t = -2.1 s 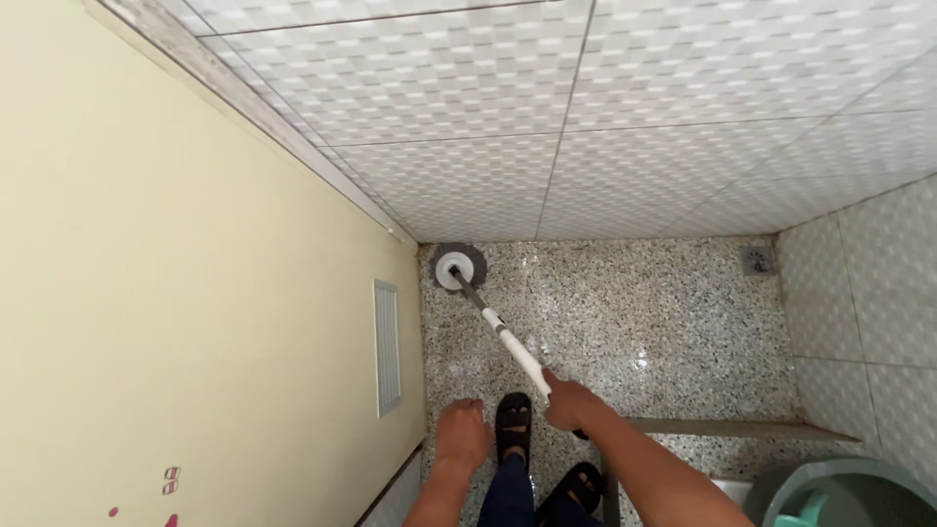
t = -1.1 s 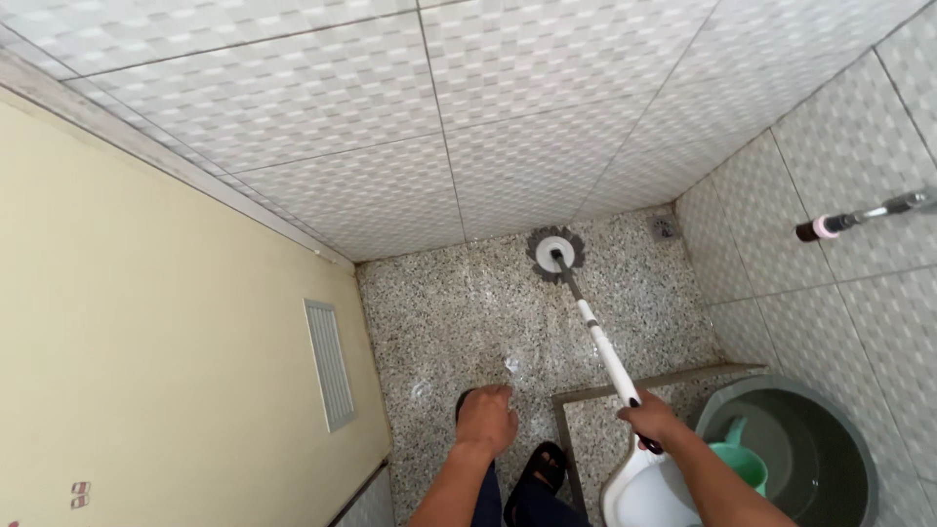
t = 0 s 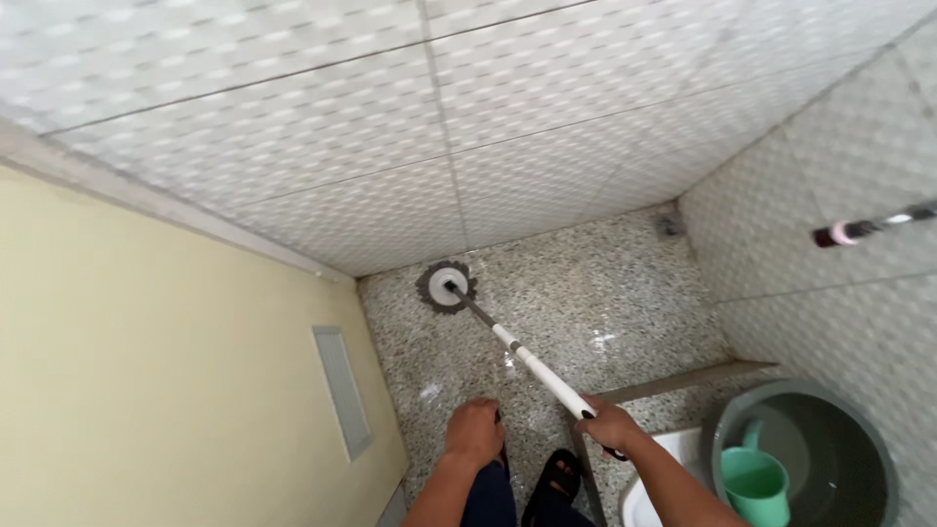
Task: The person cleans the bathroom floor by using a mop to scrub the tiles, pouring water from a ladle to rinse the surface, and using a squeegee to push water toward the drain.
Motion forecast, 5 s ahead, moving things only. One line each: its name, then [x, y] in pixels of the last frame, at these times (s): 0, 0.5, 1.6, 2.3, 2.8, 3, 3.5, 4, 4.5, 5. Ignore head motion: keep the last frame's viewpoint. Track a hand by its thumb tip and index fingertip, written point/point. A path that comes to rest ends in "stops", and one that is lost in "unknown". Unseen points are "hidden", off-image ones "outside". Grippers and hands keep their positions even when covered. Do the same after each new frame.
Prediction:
white-handled spin mop: [514, 346] [608, 319] [522, 352] [598, 322] [478, 341] [478, 333] [558, 317] [607, 309] [466, 364] [480, 347]
left hand: [499, 425]/[495, 405] [519, 411]/[520, 392] [476, 408]/[472, 398] [508, 398]/[512, 374] [494, 402]/[493, 384] [500, 406]/[498, 393] [620, 392]/[600, 393] [633, 391]/[634, 396] [513, 431]/[520, 448] [537, 422]/[533, 428]
right hand: [577, 427]/[580, 395] [618, 398]/[625, 386] [585, 441]/[587, 403] [613, 418]/[632, 387] [505, 435]/[520, 396] [512, 417]/[519, 387] [604, 399]/[603, 385] [627, 398]/[623, 372] [509, 468]/[517, 416] [534, 440]/[533, 408]

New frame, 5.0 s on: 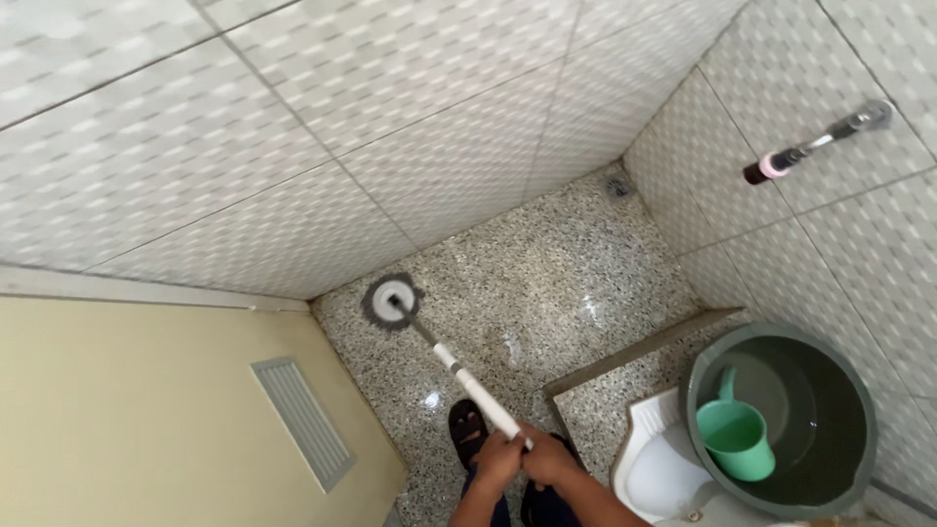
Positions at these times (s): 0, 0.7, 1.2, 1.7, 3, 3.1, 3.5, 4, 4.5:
white-handled spin mop: [454, 366] [620, 267] [595, 384] hidden [629, 401] [627, 402] [647, 334] [643, 309] [603, 405]
left hand: [521, 435]/[519, 441] [639, 373]/[635, 356] [598, 473]/[600, 456] outside/[566, 522] [601, 451]/[605, 438] [601, 452]/[606, 439] [608, 448]/[611, 432] [580, 436]/[585, 418] [570, 482]/[573, 463]
right hand: [519, 455]/[515, 421] [628, 349]/[630, 329] [628, 503]/[637, 466] unknown

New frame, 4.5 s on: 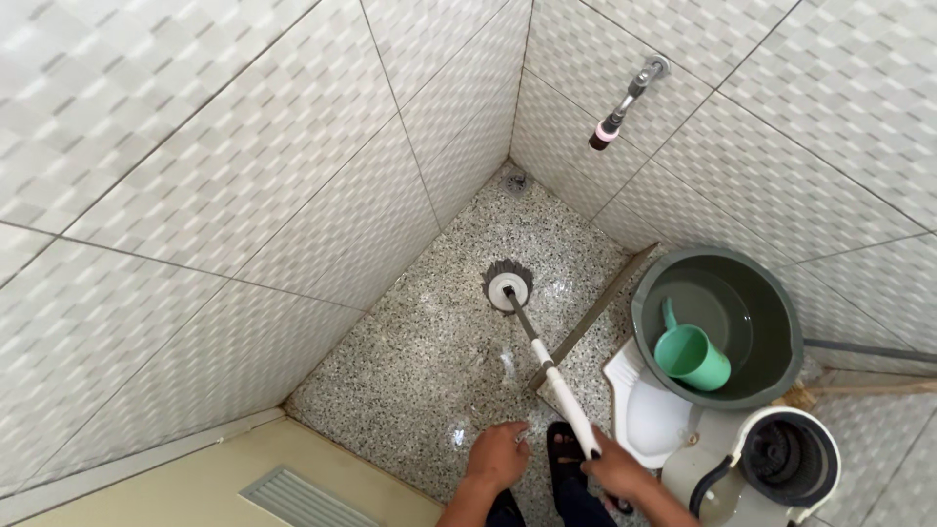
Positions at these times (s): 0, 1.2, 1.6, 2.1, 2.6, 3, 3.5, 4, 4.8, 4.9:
white-handled spin mop: [548, 365] [528, 283] [513, 294] [474, 294] [506, 284] [551, 328] [670, 428] outside outside outside
left hand: [524, 444]/[525, 426] [470, 429]/[471, 410] [468, 416]/[468, 397] [449, 347]/[448, 328] [458, 355]/[457, 336] [515, 363]/[520, 340] [609, 464]/[613, 433] outside outside outside
right hand: [586, 468]/[594, 422] [571, 287]/[572, 280] [527, 294]/[543, 287] [474, 273]/[475, 264] [533, 279]/[538, 275] [624, 324]/[631, 320] outside outside outside outside

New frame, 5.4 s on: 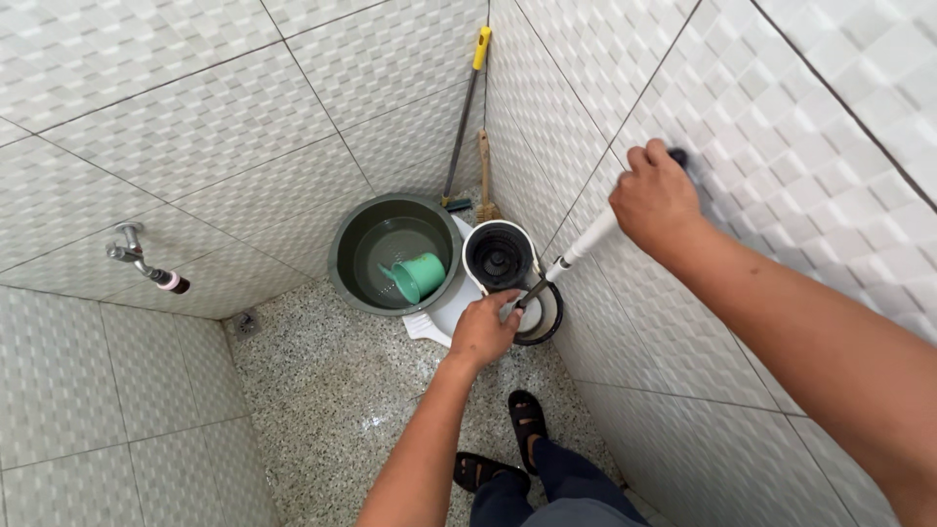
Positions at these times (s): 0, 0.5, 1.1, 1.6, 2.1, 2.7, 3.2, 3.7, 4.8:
white-handled spin mop: [562, 265] [547, 232] [534, 169] stops
yellow-handled floor squeegee: [464, 117] [464, 117] [464, 117] [464, 117] [464, 117] [412, 15] outside [279, 262] [324, 317]
green plastic water ladle: [417, 277] [417, 277] [417, 277] [417, 277] [417, 277] [417, 277] [417, 277] [417, 277] [425, 242]
left hand: [519, 314]/[517, 292] [487, 329]/[483, 309] [466, 292]/[459, 275] [469, 247]/[464, 233] [458, 227]/[455, 215] [447, 227]/[443, 215] [420, 237]/[409, 225] [403, 284]/[365, 276] [343, 326]/[338, 318]
right hand: [631, 199]/[638, 195] [578, 161]/[560, 142] [512, 177]/[500, 166] [510, 176]/[504, 148] [503, 114]/[502, 99] [493, 79]/[485, 71] [400, 49]/[407, 15] [363, 262]/[338, 251] [415, 240]/[409, 243]

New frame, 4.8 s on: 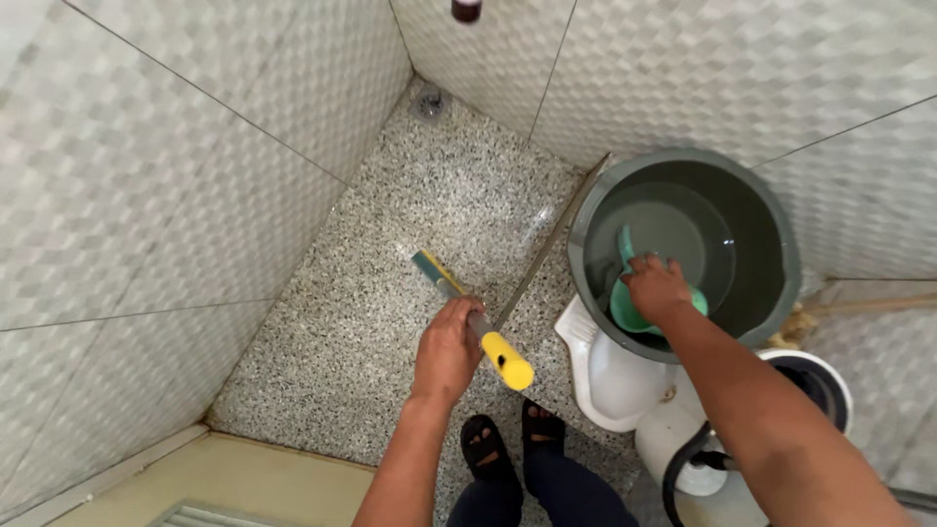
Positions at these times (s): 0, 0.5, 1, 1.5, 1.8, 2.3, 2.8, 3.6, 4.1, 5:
yellow-handled floor squeegee: [474, 318] [467, 357] [464, 375] [455, 372] [457, 376] [402, 430] [280, 514] outside outside [251, 420]
green plastic water ladle: [644, 303] [695, 310] [657, 250] [682, 235] [629, 269] [657, 313] [520, 332] [420, 344] [392, 357] [709, 313]
left hand: [471, 326]/[478, 310] [465, 363]/[473, 342] [465, 380]/[473, 363] [458, 378]/[464, 359] [458, 383]/[463, 365] [409, 452]/[408, 419] [288, 511]/[286, 498] outside outside [263, 416]/[259, 401]
right hand: [639, 291]/[625, 282] [672, 282]/[671, 271] [664, 304]/[668, 308] [641, 286]/[661, 278] [634, 313]/[646, 301] [672, 380]/[660, 378] [549, 397]/[570, 374] [474, 401]/[485, 380] [478, 393]/[467, 383] [675, 361]/[687, 367]

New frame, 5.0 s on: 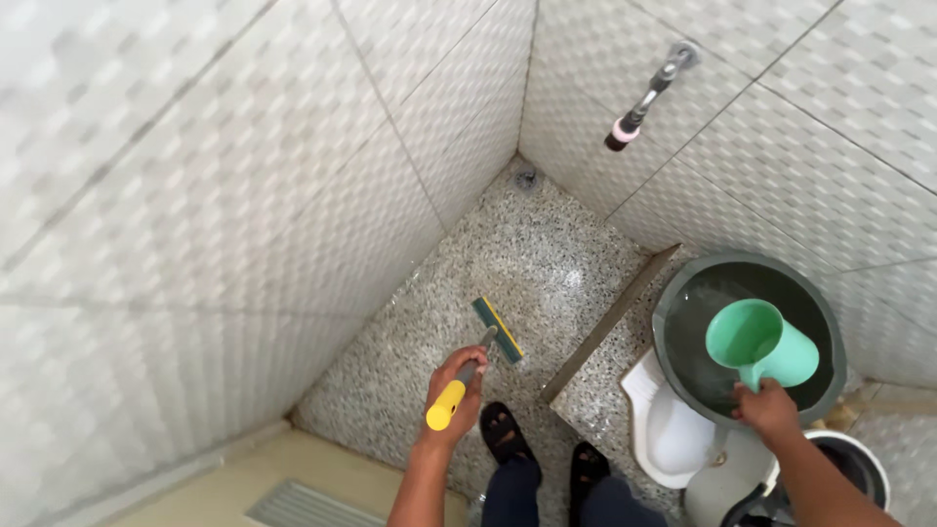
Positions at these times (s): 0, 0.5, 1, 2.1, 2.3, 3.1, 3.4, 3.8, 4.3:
yellow-handled floor squeegee: [468, 369] [510, 290] [554, 243] [548, 302] [553, 357] [590, 516] [587, 517] [588, 507] [582, 431]
green plastic water ladle: [758, 346] [754, 322] [718, 326] [664, 407] [621, 500] outside outside outside outside
left hand: [478, 367]/[479, 357] [515, 296]/[521, 284] [546, 254]/[564, 243] [542, 308]/[554, 311] [550, 364]/[557, 366] outside outside [581, 520]/[592, 525] [580, 447]/[586, 448]
right hand: [730, 378]/[737, 385] [725, 358]/[723, 364] [664, 355]/[671, 367] [557, 447]/[567, 437] [529, 506]/[538, 498] outside outside outside outside

